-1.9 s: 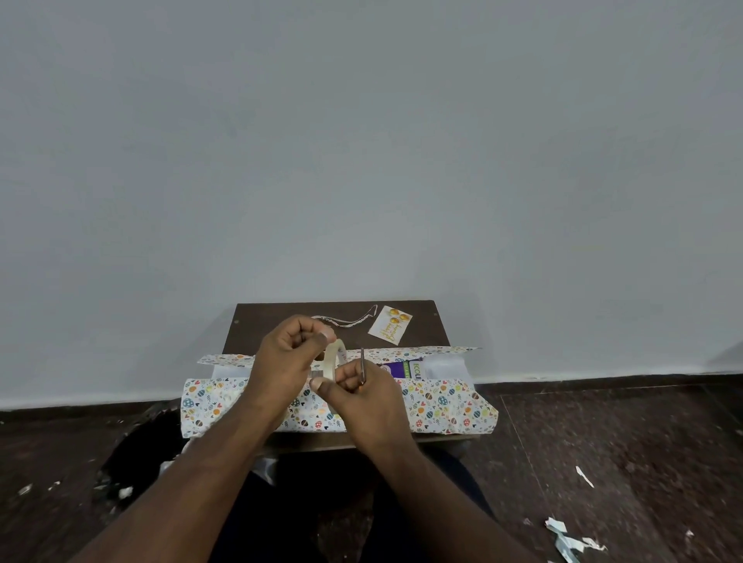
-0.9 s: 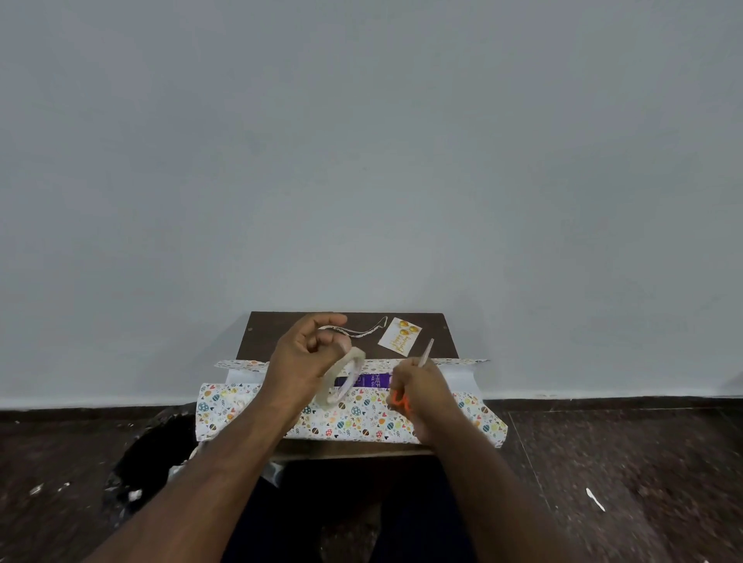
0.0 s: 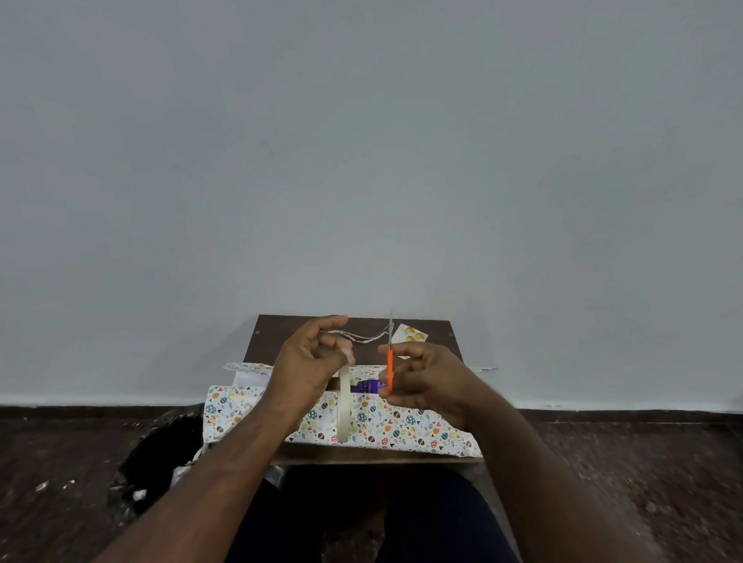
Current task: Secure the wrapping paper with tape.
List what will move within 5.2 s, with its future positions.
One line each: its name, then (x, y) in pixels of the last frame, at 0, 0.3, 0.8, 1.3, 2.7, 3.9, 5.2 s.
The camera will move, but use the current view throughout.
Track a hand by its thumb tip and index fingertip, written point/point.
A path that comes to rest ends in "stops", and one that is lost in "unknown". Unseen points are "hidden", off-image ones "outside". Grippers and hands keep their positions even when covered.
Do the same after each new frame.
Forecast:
roll of clear tape: (344, 403) (334, 412) (334, 418) (344, 421) (325, 424) (326, 435) (308, 372)
orange-handled scissors: (390, 354) (387, 358) (382, 383) (384, 373) (384, 398) (381, 390) (381, 390)
small strip of clear tape: hidden (344, 362) (345, 360) hidden (331, 355) (331, 360) (343, 345)
left hand: (346, 353)/(346, 320) (347, 348)/(346, 325) (343, 344)/(350, 344) (341, 344)/(356, 344) (326, 340)/(334, 337) (323, 362)/(335, 350) (301, 306)/(306, 295)
right hand: (390, 387)/(379, 355) (392, 387)/(380, 360) (393, 403)/(383, 381) (400, 388)/(381, 360) (400, 407)/(394, 392) (386, 364)/(381, 354) (347, 344)/(342, 342)

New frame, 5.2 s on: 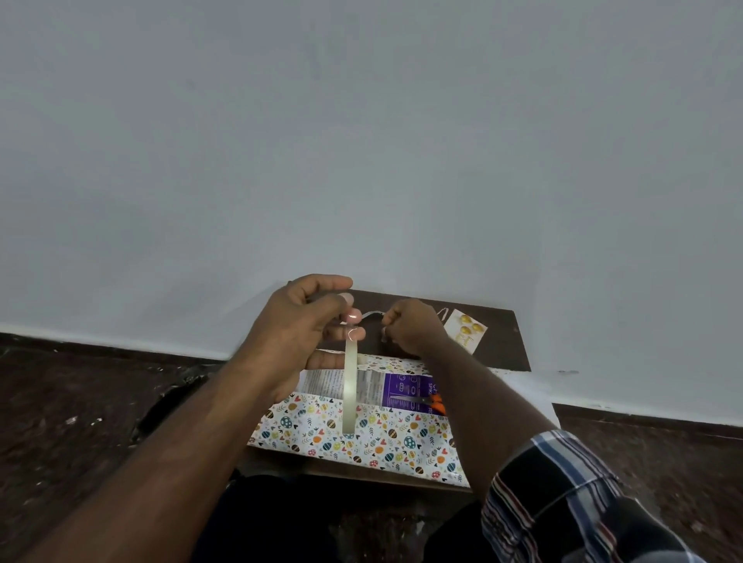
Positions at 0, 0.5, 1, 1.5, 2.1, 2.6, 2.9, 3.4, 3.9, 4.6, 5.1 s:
roll of clear tape: (351, 387) (346, 389) (344, 390) (367, 398) (410, 420) (411, 419) (423, 421) (417, 420) (412, 429) (385, 440) (387, 436)
orange-handled scissors: (430, 400) (430, 400) (430, 400) (430, 400) (439, 402) (467, 389) (478, 362) (443, 375) (441, 381) (460, 360) (465, 408)
small strip of clear tape: hidden hidden hidden hidden hidden hidden hidden hidden (427, 349) (401, 350) (399, 352)
left hand: (347, 296)/(354, 281) (342, 299)/(350, 287) (339, 300)/(347, 287) (378, 332)/(376, 296) (412, 357)/(418, 325) (411, 353)/(416, 324) (423, 355)/(428, 326) (414, 349)/(421, 321) (417, 366)/(433, 313) (398, 366)/(415, 311) (397, 365)/(409, 311)
right hand: (390, 330)/(385, 328) (383, 330)/(388, 324) (387, 319)/(388, 320) (417, 369)/(415, 338) (455, 407)/(443, 388) (474, 418)/(456, 376) (472, 386)/(462, 349) (386, 427)/(415, 353) (393, 407)/(407, 352) (452, 387)/(446, 347) (467, 425)/(449, 382)

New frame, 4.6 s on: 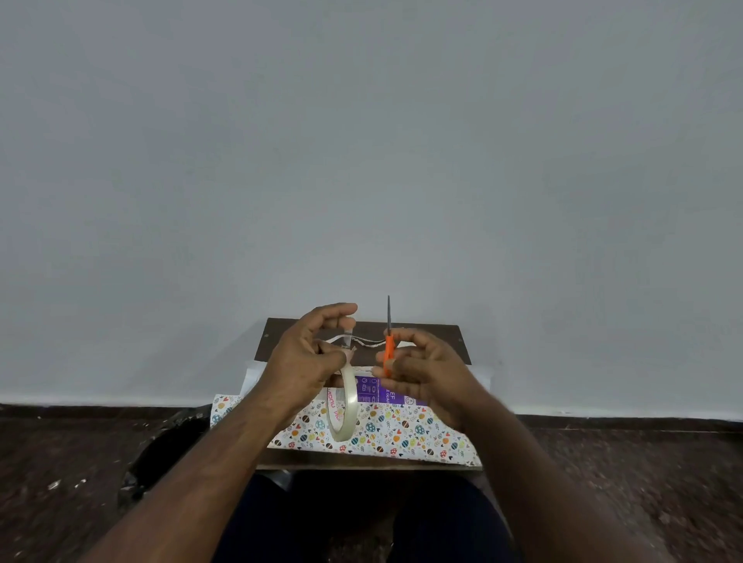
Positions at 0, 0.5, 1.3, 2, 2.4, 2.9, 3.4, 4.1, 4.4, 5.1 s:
roll of clear tape: (341, 403) (343, 401) (346, 400) (337, 405) (335, 400) (341, 402) (346, 403) (346, 373) (349, 353) (341, 347)
orange-handled scissors: (389, 340) (389, 365) (386, 359) (388, 364) (394, 400) (398, 407) stops
small strip of clear tape: (348, 338) (347, 340) (352, 342) (345, 340) (344, 345) (347, 346) (346, 335) (321, 336) (311, 337) (313, 339)
left hand: (348, 351)/(354, 309) (347, 351)/(350, 309) (349, 355)/(355, 312) (341, 356)/(344, 311) (337, 357)/(334, 312) (336, 367)/(338, 314) (335, 363)/(340, 307) (344, 354)/(320, 297) (344, 357)/(306, 305) (332, 342)/(287, 304)
right hand: (391, 366)/(385, 340) (398, 385)/(386, 361) (399, 363)/(383, 351) (402, 370)/(384, 354) (401, 408)/(399, 393) (366, 360)/(367, 347) (345, 356)/(346, 331) (357, 344)/(350, 323) (348, 348)/(345, 324) (328, 373)/(337, 364)

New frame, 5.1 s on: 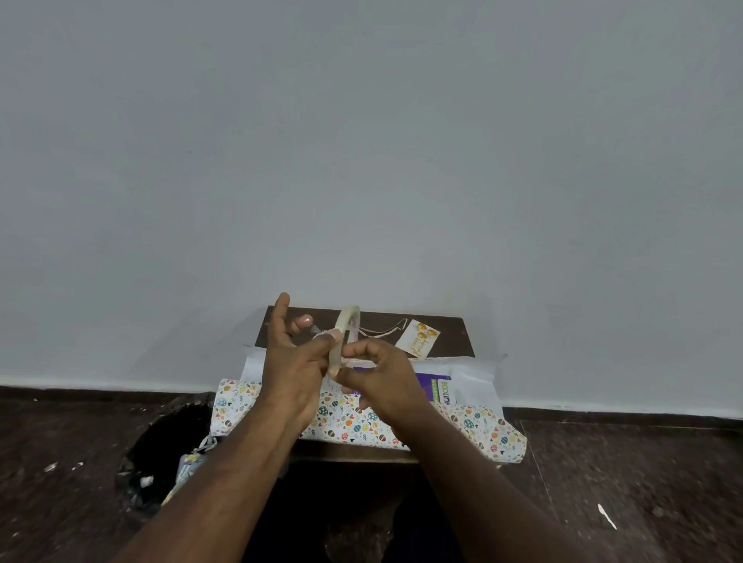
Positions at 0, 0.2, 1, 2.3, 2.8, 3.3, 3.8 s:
roll of clear tape: (345, 339) (369, 321) (412, 337) stops
orange-handled scissors: (401, 400) (401, 400) (401, 400) (406, 327) (421, 340) stops
colorful patterned wrapping paper: (362, 420) (362, 420) (354, 407) (358, 406) (367, 405) (367, 401) (368, 391)
small strip of clear tape: (316, 330) (329, 323) hidden hidden hidden hidden hidden
left hand: (336, 334)/(289, 293) (351, 332)/(306, 291) (363, 365)/(368, 306) (351, 373)/(368, 322) (336, 378)/(372, 330) (335, 399)/(364, 342) (338, 379)/(366, 329)
right hand: (332, 366)/(341, 356) (363, 345)/(364, 341) (414, 340)/(408, 333) (408, 330)/(409, 326) (385, 434)/(381, 423) (390, 440)/(378, 415) (343, 438)/(341, 409)

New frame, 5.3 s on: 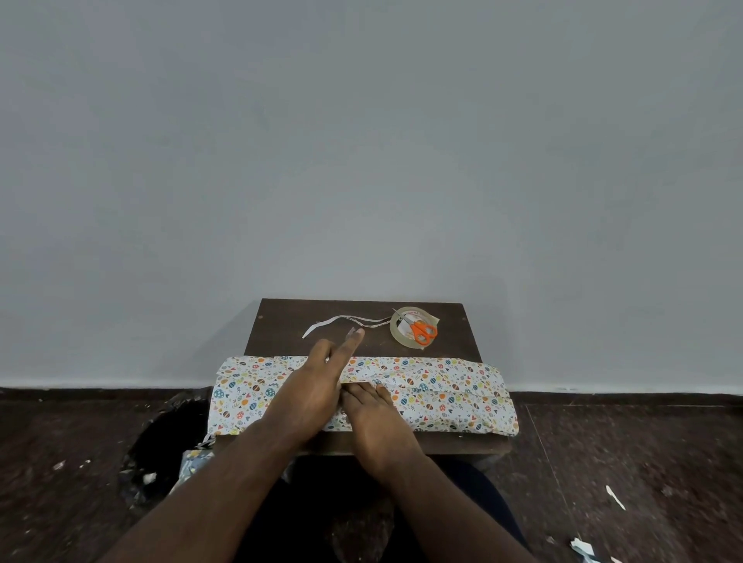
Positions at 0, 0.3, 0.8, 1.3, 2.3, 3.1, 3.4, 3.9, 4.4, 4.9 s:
colorful patterned wrapping paper: (363, 381) (364, 383) (362, 383) (360, 386) (365, 395) (370, 390) (366, 392) (357, 390) (358, 389) (383, 393)
small strip of clear tape: hidden hidden hidden hidden hidden hidden hidden (363, 354) (372, 356) (430, 353)
left hand: (333, 380)/(354, 325) (334, 388)/(355, 331) (337, 388)/(359, 332) (330, 391)/(362, 328) (339, 396)/(372, 332) (352, 380)/(393, 325) (344, 385)/(378, 320) (339, 387)/(360, 318) (339, 388)/(358, 314) (373, 398)/(371, 375)
right hand: (359, 416)/(337, 380) (359, 417)/(341, 393) (362, 420)/(347, 410) (354, 434)/(363, 419) (435, 395)/(422, 375) (386, 426)/(375, 405) (386, 366)/(390, 343) (372, 376)/(372, 339) (368, 371)/(376, 355) (421, 372)/(434, 349)

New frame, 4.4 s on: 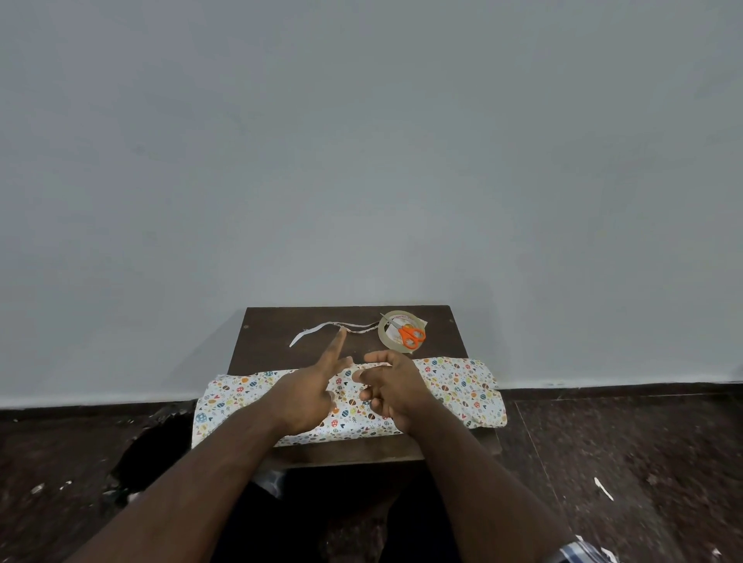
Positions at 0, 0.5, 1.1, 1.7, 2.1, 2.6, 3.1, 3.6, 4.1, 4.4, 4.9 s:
colorful patterned wrapping paper: (347, 398) (373, 400) (371, 399) (380, 395) (385, 393) (385, 401) (344, 391) (340, 396) stops
small strip of clear tape: (360, 363) (418, 358) hidden hidden hidden hidden hidden (448, 391) (462, 398) (459, 401) (467, 402)
left hand: (328, 397)/(344, 322) (363, 406)/(360, 382) (361, 391)/(365, 375) (366, 385)/(362, 377) (340, 421)/(349, 408) (377, 402)/(380, 383) (385, 407)/(410, 385) (407, 407)/(431, 381) (409, 415)/(438, 384) (412, 418)/(441, 388) (419, 442)/(447, 387)
right hand: (357, 378)/(364, 362) (410, 378)/(422, 354) (388, 402)/(400, 345) (390, 403)/(395, 344) (388, 403)/(395, 343) (422, 386)/(449, 347) (432, 394)/(455, 351) (455, 397)/(463, 360) (460, 399)/(466, 391) (463, 402)/(464, 398) (474, 397)/(472, 392)

